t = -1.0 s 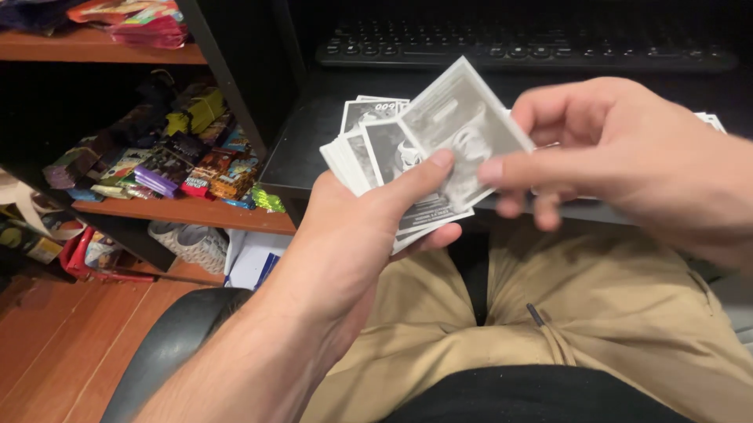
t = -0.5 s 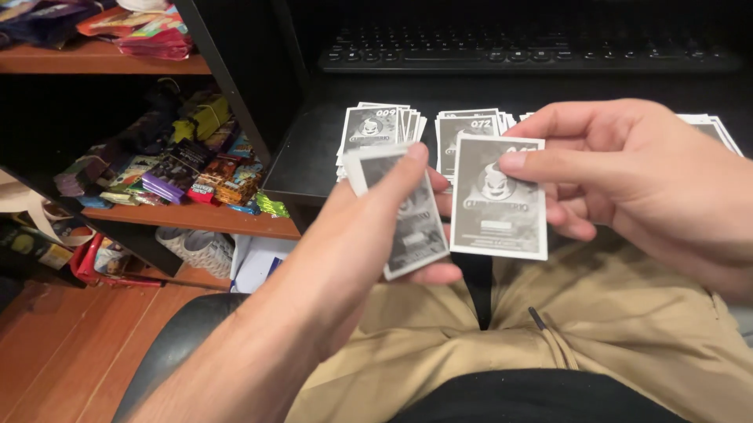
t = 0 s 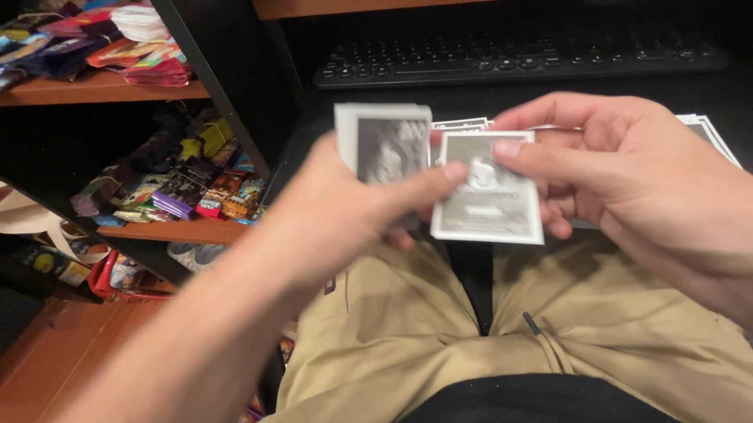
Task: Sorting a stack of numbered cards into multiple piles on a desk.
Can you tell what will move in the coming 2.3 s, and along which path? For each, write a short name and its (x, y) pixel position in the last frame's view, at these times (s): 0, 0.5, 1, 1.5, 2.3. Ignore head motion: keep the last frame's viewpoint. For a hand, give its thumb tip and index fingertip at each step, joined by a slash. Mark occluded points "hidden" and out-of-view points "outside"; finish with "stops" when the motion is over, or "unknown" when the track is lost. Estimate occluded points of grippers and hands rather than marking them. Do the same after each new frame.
stack of black-and-white numbered cards: (384, 153) (326, 96) (454, 261) (510, 245) (490, 239)
black-and-white card numbered 047: (486, 188) (370, 146) stops
left hand: (451, 167)/(443, 147) (359, 133)/(334, 106) (494, 236)/(515, 239) (522, 204)/(557, 224) (499, 214)/(541, 221)
right hand: (495, 150)/(483, 148) (482, 149)/(464, 156) (438, 328)/(384, 157) (469, 309)/(463, 187) (476, 313)/(493, 217)

